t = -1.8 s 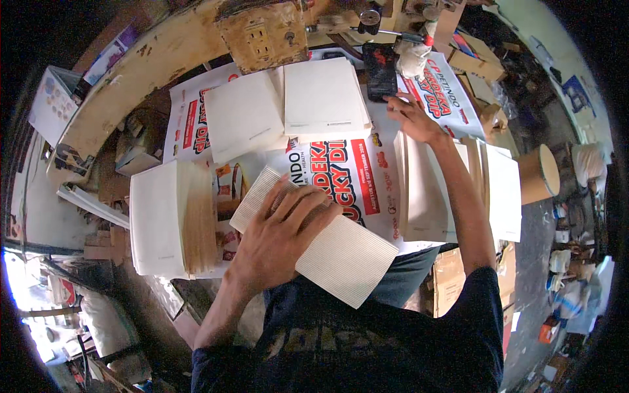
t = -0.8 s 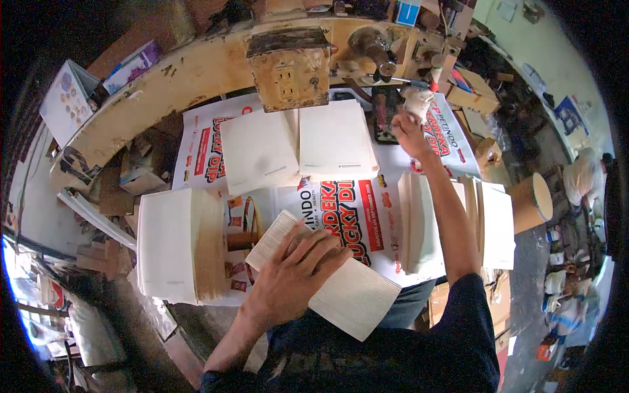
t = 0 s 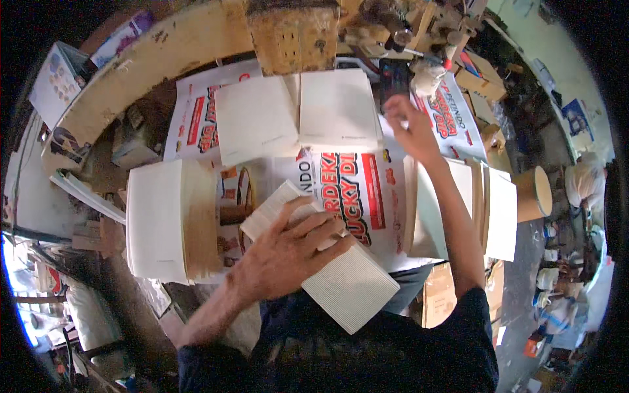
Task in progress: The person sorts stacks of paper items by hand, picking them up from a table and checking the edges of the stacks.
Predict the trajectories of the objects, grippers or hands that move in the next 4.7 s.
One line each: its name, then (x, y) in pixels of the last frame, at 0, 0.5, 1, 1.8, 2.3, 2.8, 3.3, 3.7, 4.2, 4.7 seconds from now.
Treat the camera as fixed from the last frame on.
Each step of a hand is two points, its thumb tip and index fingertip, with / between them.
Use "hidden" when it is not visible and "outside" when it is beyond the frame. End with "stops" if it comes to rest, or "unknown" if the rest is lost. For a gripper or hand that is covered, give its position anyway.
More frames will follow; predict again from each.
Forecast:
left hand: (317, 257)/(348, 234) (310, 257)/(343, 226) (311, 258)/(340, 227) (306, 261)/(331, 231) (303, 261)/(327, 232) (299, 264)/(320, 239) (293, 269)/(316, 244) (294, 263)/(317, 243) unknown
right hand: (384, 119)/(387, 111) (368, 272)/(356, 229) (371, 272)/(360, 224) (368, 271)/(362, 243) (360, 279)/(350, 238) (362, 271)/(349, 238) (358, 272)/(347, 240) (352, 290)/(344, 251) (349, 294)/(346, 251) (358, 273)/(346, 246)

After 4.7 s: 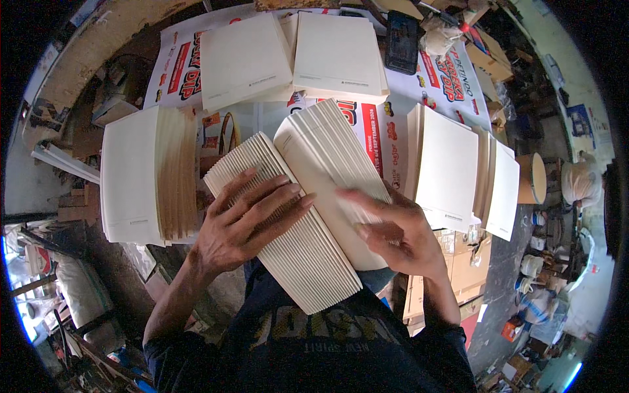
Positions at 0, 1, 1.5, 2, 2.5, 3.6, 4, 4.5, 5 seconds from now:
thick stack of folded cream paper: (310, 204) (319, 176) (320, 178) (326, 177) stops
medium stack of folded cream paper: hidden (279, 234) (237, 234) (232, 232) (237, 238) (225, 235) (229, 232) (227, 233) (229, 227)
single folded white paper: hidden hidden hidden (290, 255) (482, 201) (454, 175) stops
left hand: (281, 227)/(306, 203) (278, 224)/(287, 211) (223, 228)/(234, 219) (229, 224)/(247, 210) (221, 225)/(235, 212) (221, 241)/(238, 217) (222, 241)/(233, 216) (222, 241)/(235, 217) (220, 237)/(230, 215)
right hand: (357, 237)/(346, 204) (339, 240)/(373, 161) (359, 191)/(376, 159) (297, 281)/(294, 236) (534, 153)/(525, 141) (278, 254)/(275, 197) (269, 273)/(267, 231) (276, 253)/(267, 208) (272, 270)/(265, 227)

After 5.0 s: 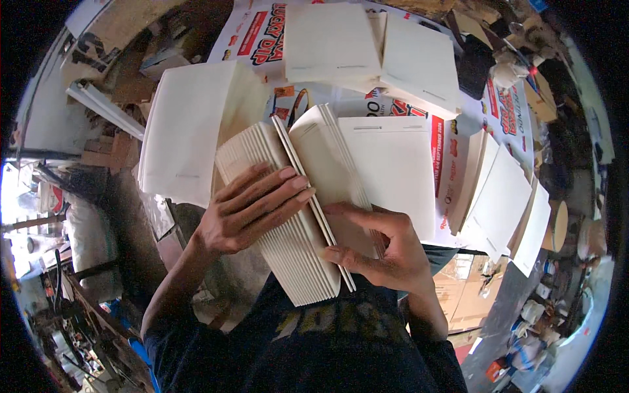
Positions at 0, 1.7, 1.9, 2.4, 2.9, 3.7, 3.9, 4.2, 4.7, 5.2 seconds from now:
thick stack of folded cream paper: (391, 175) (372, 175) (383, 182) (381, 184) (382, 184) (379, 182) (379, 184) (409, 180) (390, 168) (394, 156)
medium stack of folded cream paper: (298, 203) (283, 191) (284, 171) (154, 17) (252, 33) (299, 46) (302, 50) (322, 46) stops
left hand: (282, 211)/(303, 191) (275, 181)/(286, 175) (268, 157)/(270, 132) (101, 20)/(121, 24) outside/(216, 7) (303, 4)/(298, 22) (311, 21)/(290, 18) (336, 33)/outside (345, 183)/(335, 124) (345, 169)/(335, 131)
right hand: (334, 256)/(334, 211) (384, 195)/(408, 175) (398, 198)/(411, 174) (400, 204)/(415, 179) (398, 202)/(416, 176) (396, 204)/(415, 171) (396, 202)/(416, 176) (415, 208)/(454, 163) (394, 202)/(434, 125) (402, 195)/(457, 116)

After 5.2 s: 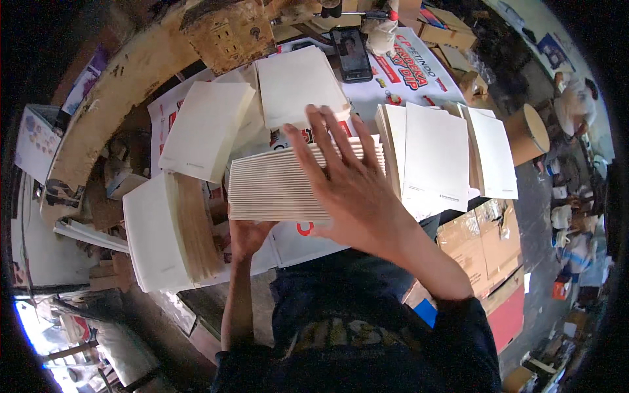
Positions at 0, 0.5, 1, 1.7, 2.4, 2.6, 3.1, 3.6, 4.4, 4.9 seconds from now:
thick stack of folded cream paper: (305, 182) (301, 177) (287, 197) (305, 225) (300, 225) (301, 232) (316, 237) (289, 233) (308, 193) (319, 215)
left hand: (280, 213)/(260, 186) (304, 215)/(274, 140) (263, 250)/(228, 197) (276, 234)/(258, 198) (281, 242)/(260, 214) (266, 246)/(257, 225) (273, 235)/(253, 206) (290, 248)/(276, 206) (289, 230)/(260, 206) (321, 236)/(340, 206)
right hand: (317, 212)/(303, 127) (334, 212)/(348, 148) (320, 228)/(352, 158) (339, 228)/(348, 182) (339, 239)/(352, 191) (330, 250)/(375, 176) (367, 249)/(362, 181) (347, 236)/(342, 202) (339, 249)/(368, 182) (339, 260)/(360, 196)

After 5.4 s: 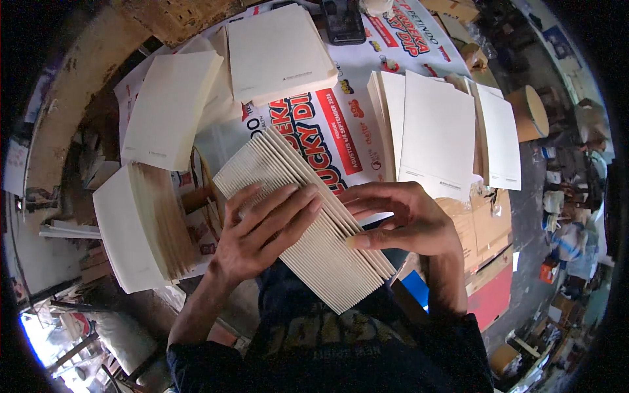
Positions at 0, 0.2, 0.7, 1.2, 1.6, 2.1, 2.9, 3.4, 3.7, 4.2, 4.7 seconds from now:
thick stack of folded cream paper: (305, 220) (306, 220) (310, 212) stops
left hand: (298, 227)/(314, 206) (298, 229)/(312, 208) (299, 221)/(308, 205) (296, 221)/(305, 205) (295, 220)/(303, 207) (292, 217)/(297, 205) (290, 219)/(299, 200) (292, 220)/(301, 198) (292, 220)/(300, 198) (293, 220)/(303, 198) (290, 222)/(299, 201)
right hand: (357, 244)/(343, 195) (360, 234)/(348, 184) (352, 258)/(342, 213) (351, 255)/(337, 206) (353, 242)/(345, 197) (343, 258)/(338, 207) (343, 257)/(333, 206) (337, 267)/(329, 216) (336, 265)/(329, 215) (337, 268)/(331, 218) (344, 254)/(334, 211)

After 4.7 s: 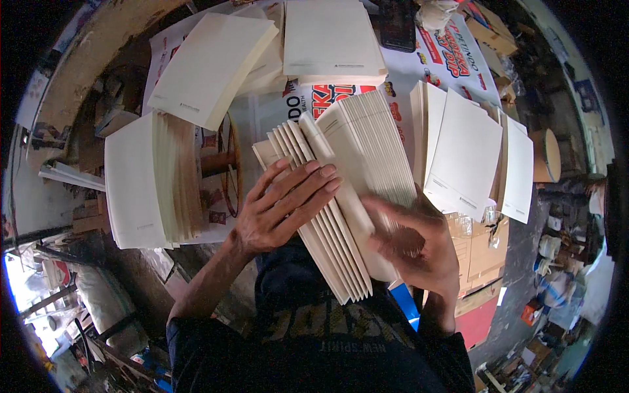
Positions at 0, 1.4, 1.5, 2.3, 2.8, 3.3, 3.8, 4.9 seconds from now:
thick stack of folded cream paper: (344, 194) (356, 185) (354, 184) (364, 166) (364, 164) (343, 204) (344, 200) (343, 197)
thin stack of folded cream paper: hidden (307, 221) (305, 222) (202, 73) stops
left hand: (317, 203)/(333, 184) (306, 200)/(320, 188) (303, 201)/(315, 191) (195, 58)/(176, 52) (341, 195)/(386, 149) (336, 194)/(368, 172) (339, 201)/(364, 183) (325, 199)/(339, 189)
right hand: (367, 244)/(369, 200) (359, 248)/(391, 165) (358, 242)/(407, 148) (380, 212)/(415, 157) (370, 222)/(414, 161) (384, 224)/(374, 183) (384, 238)/(382, 180) (384, 225)/(380, 186)

